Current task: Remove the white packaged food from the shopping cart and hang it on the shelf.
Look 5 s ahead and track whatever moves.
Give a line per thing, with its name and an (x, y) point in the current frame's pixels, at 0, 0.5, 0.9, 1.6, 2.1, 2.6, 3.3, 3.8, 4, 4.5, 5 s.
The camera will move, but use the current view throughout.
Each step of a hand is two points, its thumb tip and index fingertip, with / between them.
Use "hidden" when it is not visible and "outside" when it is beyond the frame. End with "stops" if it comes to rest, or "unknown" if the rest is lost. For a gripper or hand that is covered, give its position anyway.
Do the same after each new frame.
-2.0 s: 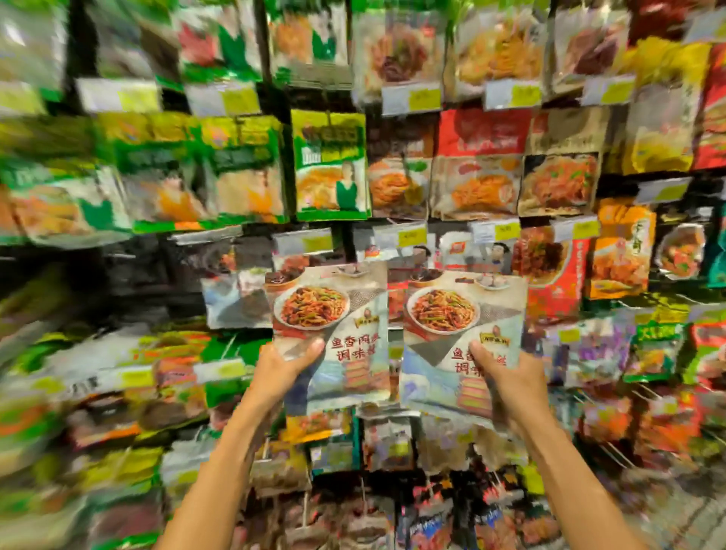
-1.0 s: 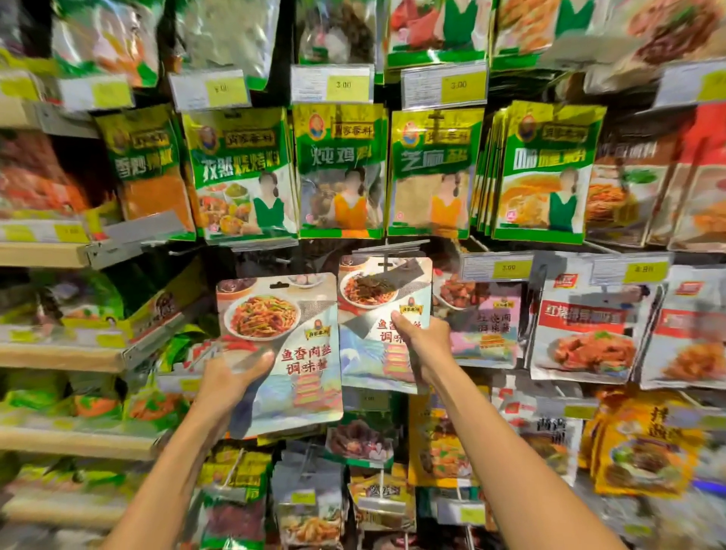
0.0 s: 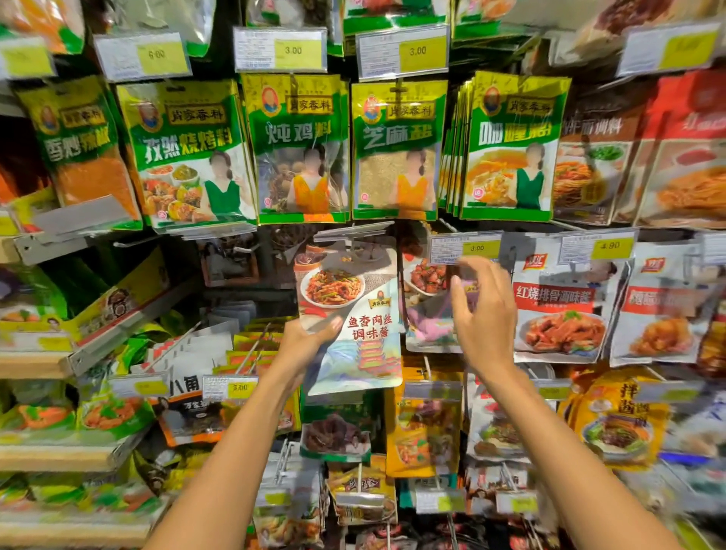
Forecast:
white and blue sauce packet: (349, 318) (354, 311) (350, 299) stops
left hand: (341, 322)/(338, 326) (349, 311)/(348, 312) (338, 286)/(330, 305) (328, 318)/(313, 322) (528, 509)/(537, 533) outside outside outside outside outside outside
right hand: (457, 279)/(458, 263) (441, 266)/(455, 227) (441, 265)/(457, 229) (454, 304)/(465, 275) outside outside outside outside outside outside outside

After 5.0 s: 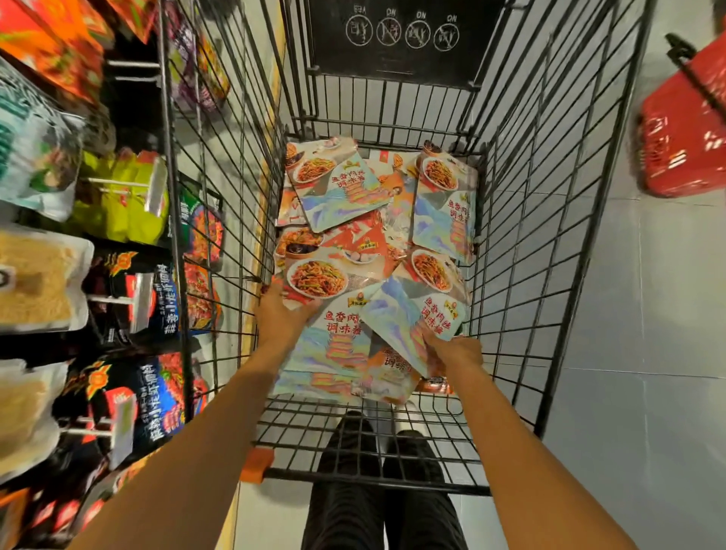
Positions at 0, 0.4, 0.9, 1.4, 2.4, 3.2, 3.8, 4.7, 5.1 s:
white and blue sauce packet: (329, 308) (323, 320) (317, 294) (316, 284) hidden hidden hidden hidden hidden
white and blue sauce packet: (417, 308) (414, 318) (407, 337) (411, 326) hidden hidden hidden hidden hidden
left hand: (318, 300)/(297, 286) (317, 322)/(296, 318) (313, 296)/(306, 302) (312, 280)/(298, 313) unknown
right hand: (416, 327)/(431, 343) (419, 349)/(415, 343) (413, 345)/(413, 344) (423, 334)/(430, 333) unknown

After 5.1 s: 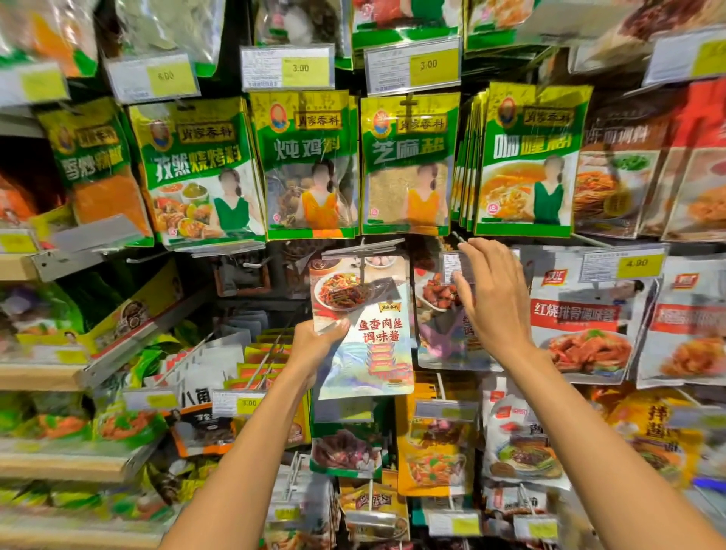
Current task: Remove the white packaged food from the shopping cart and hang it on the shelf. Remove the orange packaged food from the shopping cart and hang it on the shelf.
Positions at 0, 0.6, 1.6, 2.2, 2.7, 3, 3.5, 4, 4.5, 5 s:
white and blue sauce packet: (363, 325) (364, 313) (410, 356) stops
left hand: (347, 324)/(346, 322) (350, 305)/(341, 323) outside outside outside outside outside outside outside outside
right hand: (461, 275)/(469, 246) (459, 272)/(471, 247) outside outside outside outside outside outside outside outside

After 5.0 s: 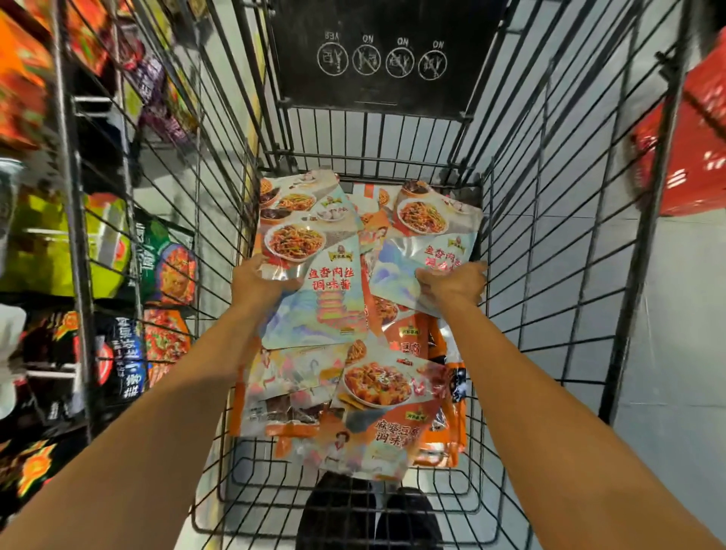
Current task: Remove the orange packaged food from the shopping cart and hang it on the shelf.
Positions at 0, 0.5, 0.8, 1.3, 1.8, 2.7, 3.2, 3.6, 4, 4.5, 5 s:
white and blue sauce packet: (312, 278) (322, 268) (293, 245) hidden hidden hidden hidden hidden hidden hidden hidden
white and blue sauce packet: (427, 247) (428, 252) (440, 226) outside hidden hidden hidden hidden hidden hidden hidden
left hand: (302, 281)/(287, 263) (317, 278)/(305, 258) (287, 252)/(281, 254) unknown
right hand: (416, 271)/(461, 271) (406, 278)/(413, 274) (427, 251)/(437, 257) unknown

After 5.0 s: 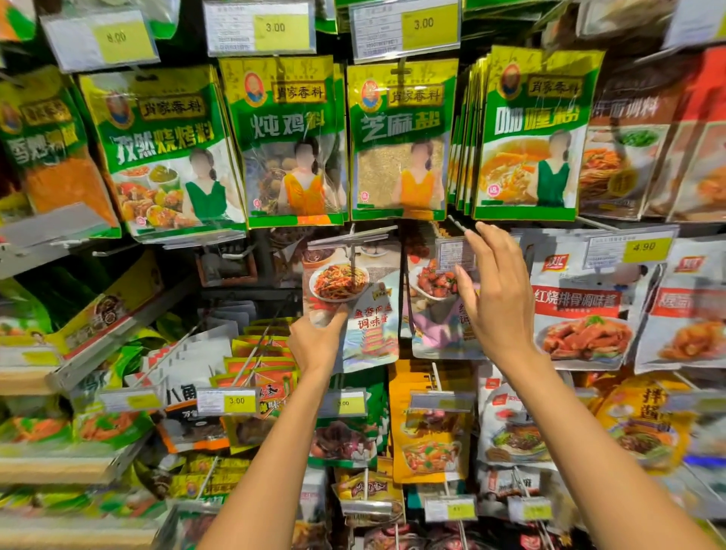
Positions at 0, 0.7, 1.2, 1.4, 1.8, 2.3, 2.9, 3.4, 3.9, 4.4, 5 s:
white and blue sauce packet: hidden outside outside outside outside outside outside outside outside outside (583, 489)
orange sauce packet: hidden outside outside outside outside outside outside outside outside outside (689, 444)
left hand: (343, 306)/(331, 324) outside outside outside outside outside outside outside outside outside (465, 390)/(451, 372)
right hand: (463, 264)/(474, 233) outside outside outside outside outside outside outside outside outside (710, 469)/outside

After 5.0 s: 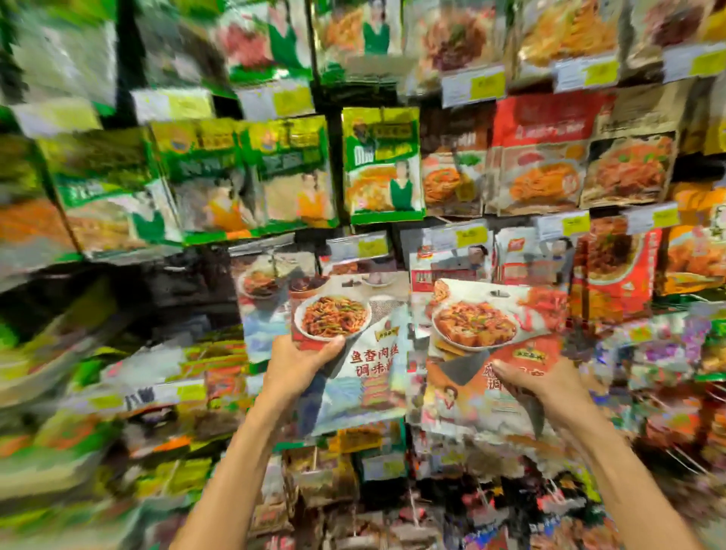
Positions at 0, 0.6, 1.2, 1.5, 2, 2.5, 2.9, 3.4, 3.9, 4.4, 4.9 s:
white and blue sauce packet: (349, 352) (235, 319) (250, 305) (254, 305) (259, 295) (231, 289) (153, 291) stops
orange sauce packet: (490, 357) (368, 351) (351, 340) (355, 343) (342, 343) (325, 353) (307, 365) (234, 350) (195, 341) (196, 323) (216, 311)
left hand: (341, 339)/(332, 329) (251, 308)/(246, 308) (265, 300)/(266, 305) (268, 301)/(265, 299) (269, 297)/(262, 311) (259, 311)/(253, 320) (238, 327)/(239, 329) (109, 281)/(120, 282) (55, 122)/(48, 90) (64, 125)/(52, 92) (69, 127)/(52, 96)
right hand: (494, 367)/(503, 363) (367, 356)/(374, 352) (346, 342)/(357, 342) (350, 345)/(359, 340) (337, 344)/(344, 337) (321, 353)/(328, 348) (298, 368)/(311, 366) (215, 351)/(245, 354) (189, 339)/(196, 337) (188, 318)/(197, 317) (213, 298)/(218, 307)

